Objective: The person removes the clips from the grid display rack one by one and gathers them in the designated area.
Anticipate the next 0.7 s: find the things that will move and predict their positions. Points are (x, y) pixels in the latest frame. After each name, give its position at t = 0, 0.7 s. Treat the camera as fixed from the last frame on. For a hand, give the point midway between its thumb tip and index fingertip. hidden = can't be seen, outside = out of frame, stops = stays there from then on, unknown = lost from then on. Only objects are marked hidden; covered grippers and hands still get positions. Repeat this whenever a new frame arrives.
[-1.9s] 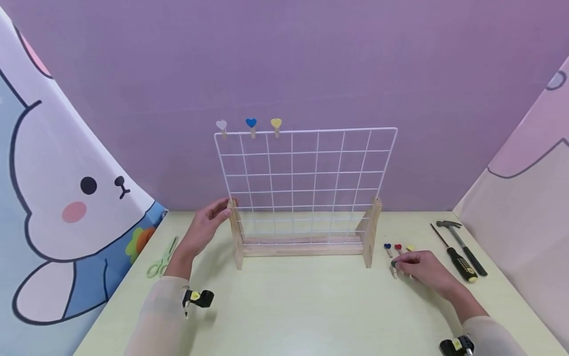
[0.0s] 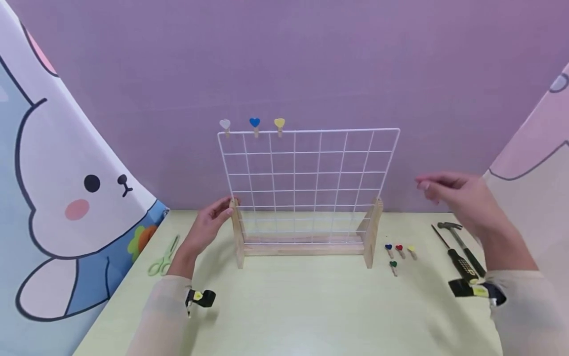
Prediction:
right hand: (418, 184) (367, 115)

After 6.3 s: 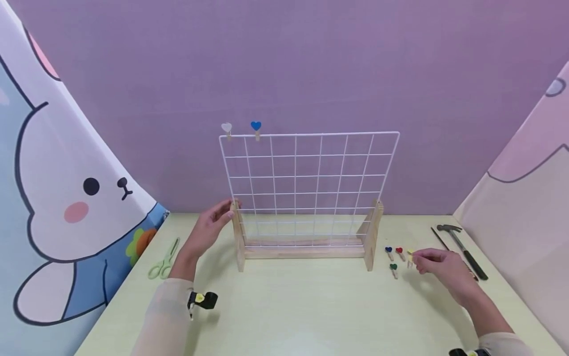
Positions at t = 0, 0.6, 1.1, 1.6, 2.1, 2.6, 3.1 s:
right hand: (411, 257) (407, 268) (406, 266) (405, 265) (409, 263) (428, 197) (347, 138)

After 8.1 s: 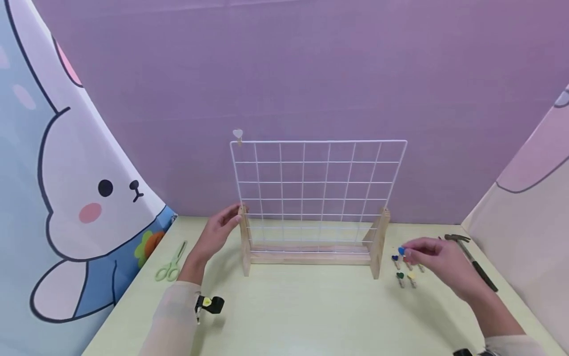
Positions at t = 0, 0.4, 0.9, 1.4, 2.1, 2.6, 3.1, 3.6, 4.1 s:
light blue heart clip: (402, 252) (421, 279) (427, 281) (423, 281) (425, 280) (427, 280) (429, 281) (429, 281) hidden
right hand: (402, 252) (421, 275) (428, 280) (425, 277) (427, 275) (429, 276) (436, 229) (392, 156) (309, 125)

